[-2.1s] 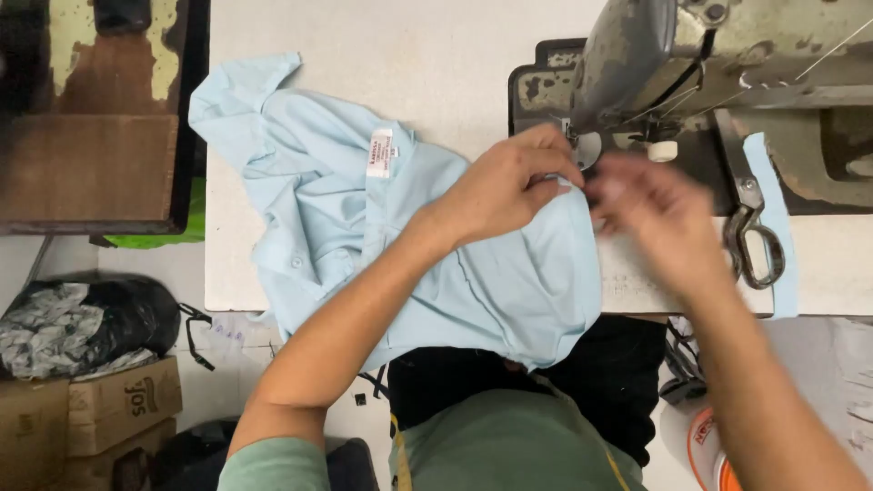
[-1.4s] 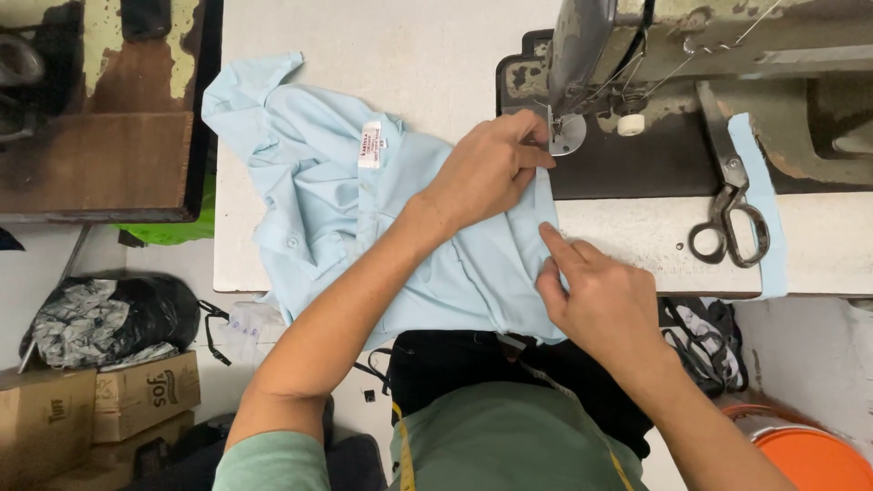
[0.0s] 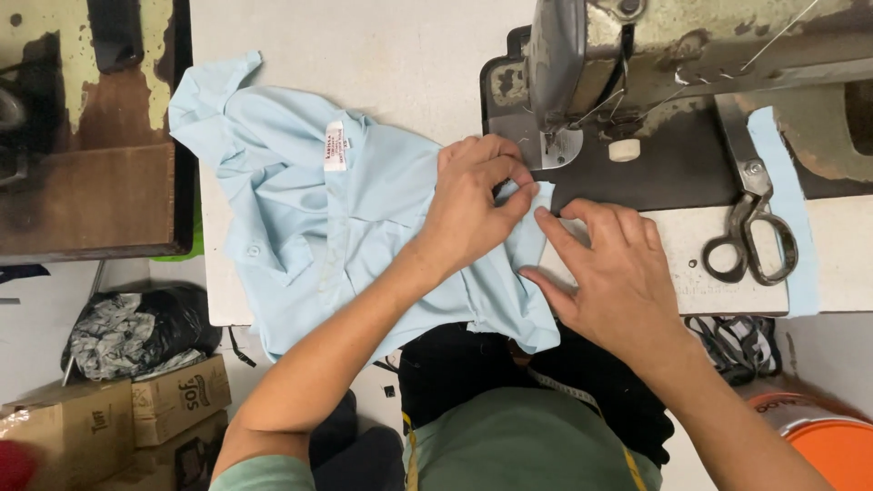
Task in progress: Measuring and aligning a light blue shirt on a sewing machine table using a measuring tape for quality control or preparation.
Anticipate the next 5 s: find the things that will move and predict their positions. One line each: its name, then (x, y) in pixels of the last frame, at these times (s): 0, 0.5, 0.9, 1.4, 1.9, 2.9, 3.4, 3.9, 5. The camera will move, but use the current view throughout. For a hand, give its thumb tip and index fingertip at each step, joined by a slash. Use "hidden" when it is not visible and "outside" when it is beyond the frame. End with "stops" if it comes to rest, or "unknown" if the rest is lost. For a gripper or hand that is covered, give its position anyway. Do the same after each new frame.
light blue shirt: (355, 218) (355, 218) (354, 224) (366, 217) (369, 218) (376, 245) (379, 241) (371, 225) (362, 185)
left hand: (536, 185)/(523, 191) (536, 189)/(529, 189) (527, 262)/(529, 215) (554, 226)/(550, 179) (555, 223)/(550, 178) (549, 370)/(541, 352) (571, 330)/(569, 275) (543, 316)/(541, 262) (537, 249)/(541, 197)
right hand: (531, 271)/(540, 215) (525, 270)/(544, 214) (523, 268)/(536, 208) (573, 139)/(658, 158) (547, 120)/(577, 105) (584, 243)/(545, 233) (564, 295)/(555, 290) (567, 298)/(554, 288) (561, 290)/(549, 224)

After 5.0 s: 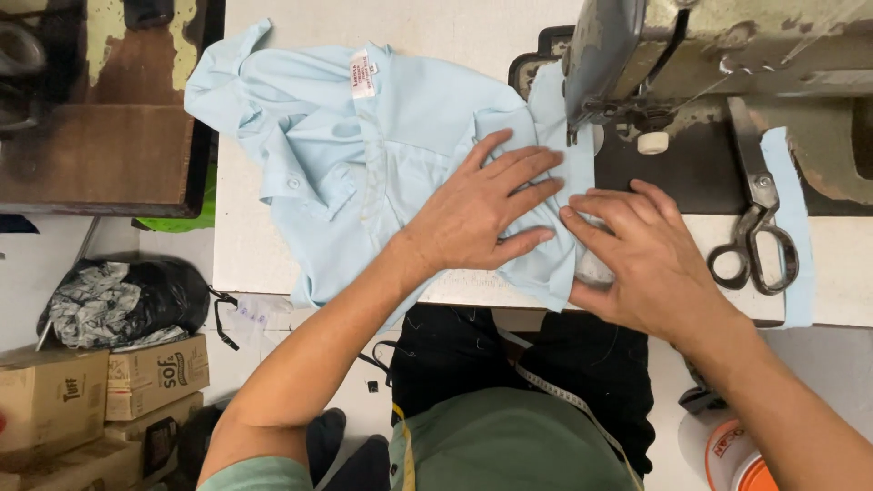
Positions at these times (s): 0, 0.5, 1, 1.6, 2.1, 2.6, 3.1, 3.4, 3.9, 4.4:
light blue shirt: (389, 157) (396, 172) (396, 185) (393, 183) (392, 161) (390, 171) (388, 167) (384, 148) (378, 120) (380, 99)
left hand: (555, 233)/(562, 185) (536, 290)/(530, 287) (566, 323)/(556, 313) (555, 303)/(553, 267) (552, 284)/(551, 249) (542, 322)/(552, 281) (540, 320)/(554, 273) (542, 291)/(553, 246) (540, 243)/(556, 201) (541, 211)/(560, 169)
right hand: (569, 281)/(565, 215) (585, 253)/(568, 202) (572, 277)/(558, 232) (563, 318)/(556, 274) (562, 296)/(561, 236) (563, 324)/(570, 268) (562, 319)/(568, 268) (559, 298)/(571, 236) (560, 254)/(571, 192) (562, 225)/(572, 161)

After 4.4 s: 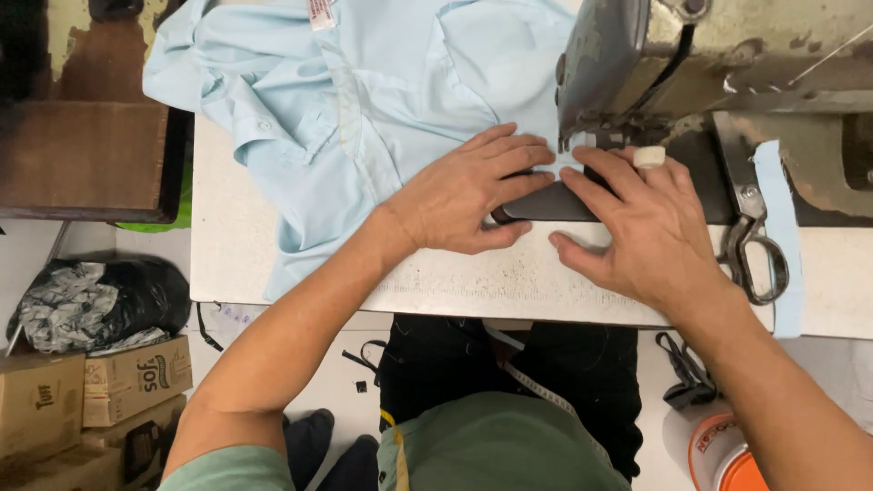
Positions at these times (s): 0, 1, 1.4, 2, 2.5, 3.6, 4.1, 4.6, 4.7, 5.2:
light blue shirt: (366, 104) (363, 89) (344, 89) (301, 168) (307, 187) (362, 206) (357, 212) (385, 188) (380, 180) (371, 120)
metal tailor scissors: (749, 214) (749, 214) (749, 214) (610, 286) (610, 286) hidden (742, 247) stops
left hand: (534, 222)/(554, 178) (572, 86)/(574, 12) (539, 66)/(543, 34) (412, 133)/(427, 163) (476, 246)/(491, 190) (307, 142)/(320, 129) (328, 242)/(328, 230) (390, 192)/(341, 152) (395, 179)/(356, 130) (369, 201)/(345, 145)

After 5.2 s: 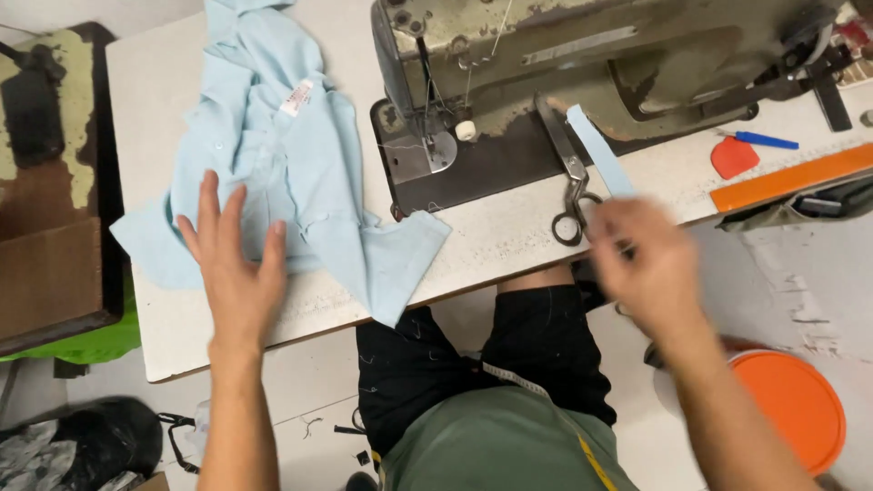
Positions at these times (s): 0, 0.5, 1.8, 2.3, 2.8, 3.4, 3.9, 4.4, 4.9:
light blue shirt: (280, 177) (273, 176) (268, 192) stops
light blue fabric strip: (607, 164) (614, 213) (530, 211) (506, 228) (508, 264) (500, 260) (481, 222) (475, 211) (475, 211)
yellow and white measuring tape: (589, 457) (589, 457) (589, 457) (589, 457) (589, 457) (589, 457) (589, 457) (589, 457) (462, 459)
left hand: (278, 223)/(247, 185) (400, 278)/(390, 239) (500, 257)/(501, 235) (460, 265)/(463, 264) (449, 272)/(452, 234) (447, 262)/(456, 259) (457, 181)/(460, 172) (386, 397)/(366, 440) (462, 408)/(466, 408)
right hand: (591, 234)/(586, 218) (607, 186)/(615, 180) (534, 181)/(530, 142) (554, 212)/(557, 204) (554, 267)/(550, 249) (554, 262)/(551, 248) (515, 311)/(511, 310) (427, 387)/(444, 406) (442, 342)/(427, 355)

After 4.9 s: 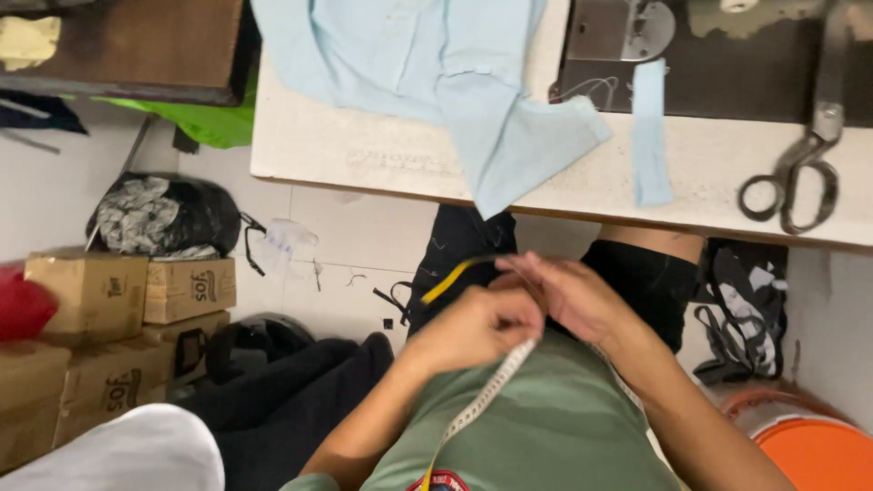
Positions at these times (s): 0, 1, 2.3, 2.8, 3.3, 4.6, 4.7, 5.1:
light blue fabric strip: (649, 132) (649, 132) (643, 174) (625, 209) (617, 199) (604, 204) stops
yellow and white measuring tape: (498, 375) (587, 340) (749, 312) (705, 341) (611, 340) (583, 335) (582, 336) (598, 333)
left hand: (528, 334)/(534, 337) (646, 250)/(620, 263) (662, 185)/(684, 127) (638, 194)/(649, 175) (622, 177)/(619, 182) (620, 182)/(620, 169) (622, 185)/(621, 173) (630, 203)/(629, 184)
right hand: (531, 264)/(507, 269) (625, 285)/(621, 267) (660, 193)/(663, 183) (640, 202)/(641, 186) (648, 234)/(642, 220) (626, 223)/(624, 220) (620, 217)/(618, 217) (626, 209)/(622, 212)

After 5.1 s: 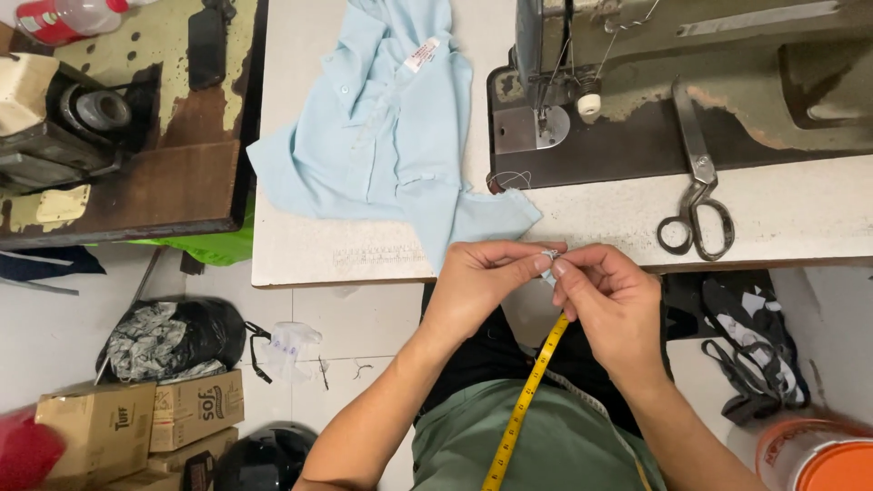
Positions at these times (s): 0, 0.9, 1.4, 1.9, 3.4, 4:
light blue fabric strip: (548, 267) (545, 237) (536, 241) (532, 241) (779, 120) (710, 128)
yellow and white measuring tape: (536, 371) (584, 370) (585, 367) (589, 367) (684, 354) (538, 407)
left hand: (555, 259)/(554, 244) (532, 206)/(542, 209) (511, 175)/(519, 183) (500, 179)/(509, 185) (757, 155)/(767, 103) (396, 156)/(388, 127)
right hand: (559, 264)/(558, 266) (548, 288)/(549, 252) (574, 280)/(561, 279) (573, 275)/(574, 256) (698, 382)/(692, 342) (465, 305)/(460, 252)

